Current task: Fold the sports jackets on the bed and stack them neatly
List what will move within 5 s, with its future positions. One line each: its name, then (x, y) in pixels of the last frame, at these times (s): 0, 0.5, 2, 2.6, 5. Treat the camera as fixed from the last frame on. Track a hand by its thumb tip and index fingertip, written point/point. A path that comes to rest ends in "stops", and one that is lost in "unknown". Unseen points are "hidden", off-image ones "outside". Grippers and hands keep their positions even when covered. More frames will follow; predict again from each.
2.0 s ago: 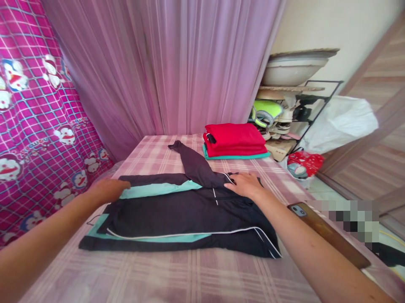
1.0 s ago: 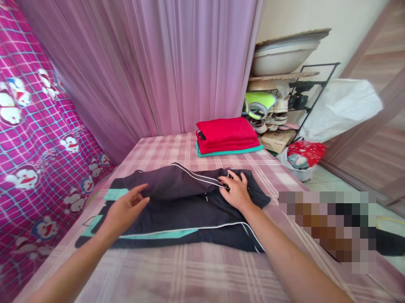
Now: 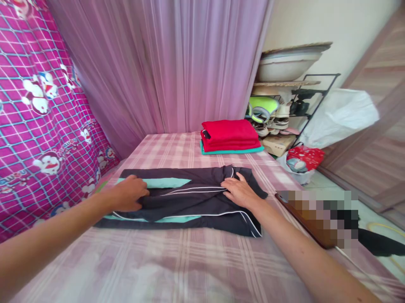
dark sports jacket with mint panels: (184, 200) (185, 202) (185, 200) (181, 200) (197, 198)
right hand: (226, 191)/(222, 191) (221, 181)/(222, 183) (218, 168)/(223, 169) (195, 166)/(195, 158) (207, 190)/(205, 177)

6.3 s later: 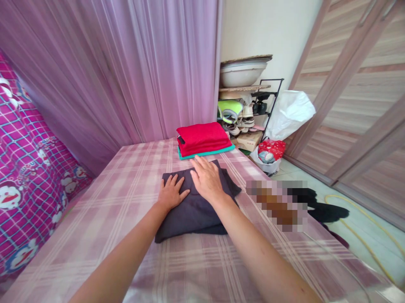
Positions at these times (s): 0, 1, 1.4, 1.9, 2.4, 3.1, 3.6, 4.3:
dark sports jacket with mint panels: (197, 205) (194, 201) (197, 199) (178, 200) (186, 199) (187, 204) (189, 204) (205, 192)
left hand: (189, 190)/(184, 178) (167, 183)/(163, 177) (170, 195)/(159, 185) (151, 208)/(140, 197) (153, 190)/(147, 185) (167, 191)/(165, 180) (173, 187)/(171, 180) (176, 177)/(172, 173)
right hand: (194, 172)/(190, 161) (199, 192)/(199, 181) (177, 232)/(177, 207) (183, 228)/(168, 216) (222, 194)/(220, 182) (202, 181)/(204, 170) (202, 185)/(206, 175) (223, 168)/(225, 166)

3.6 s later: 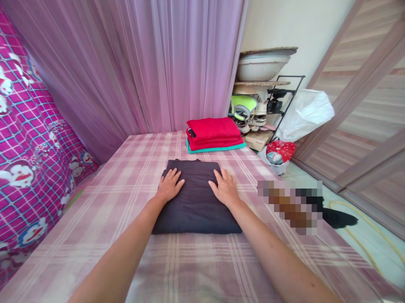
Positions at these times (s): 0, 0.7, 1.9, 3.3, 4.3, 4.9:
dark sports jacket with mint panels: (197, 198) (214, 187) (221, 180) (204, 196) (163, 134) (129, 91)
left hand: (182, 180)/(179, 172) (185, 170)/(181, 166) (149, 180)/(153, 177) (125, 181)/(130, 176) (83, 195)/(86, 194) (84, 197)/(87, 195)
right hand: (211, 180)/(215, 171) (234, 165)/(236, 163) (206, 161)/(212, 152) (209, 162)/(212, 156) (171, 98)/(170, 103) (126, 33)/(128, 32)

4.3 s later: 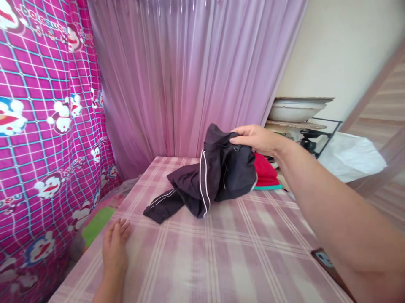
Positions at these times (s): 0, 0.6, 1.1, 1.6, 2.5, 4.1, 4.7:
dark sports jacket with mint panels: (212, 173) (182, 127) (154, 190) stops
red and black sports jacket: (265, 166) (265, 166) (265, 166) (240, 159) (193, 153) (172, 170) (172, 170)
red and black sports jacket: (267, 178) (267, 178) (267, 178) (267, 178) (267, 178) (266, 187) (193, 146)
left hand: (120, 222)/(121, 221) (119, 224)/(121, 222) (125, 221)/(125, 219) (128, 220)/(127, 218) (127, 219)/(127, 218) (139, 222)/(137, 218) (139, 222)/(137, 218)
right hand: (229, 142)/(224, 145) (197, 87)/(196, 85) (216, 168)/(215, 168) (242, 146)/(242, 151) (207, 88)/(205, 97) (255, 136)/(256, 141) (201, 123)/(201, 126)

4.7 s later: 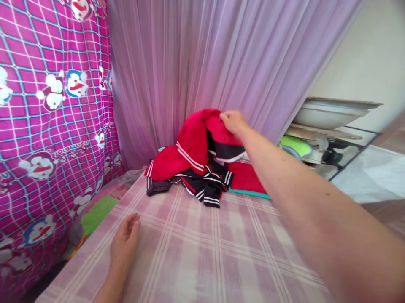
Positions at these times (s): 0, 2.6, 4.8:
red and black sports jacket: (209, 143) (188, 161) hidden
red and black sports jacket: (247, 178) (271, 211) (195, 170)
right hand: (221, 116)/(219, 120) (287, 129)/(282, 138) (239, 175)/(240, 177)

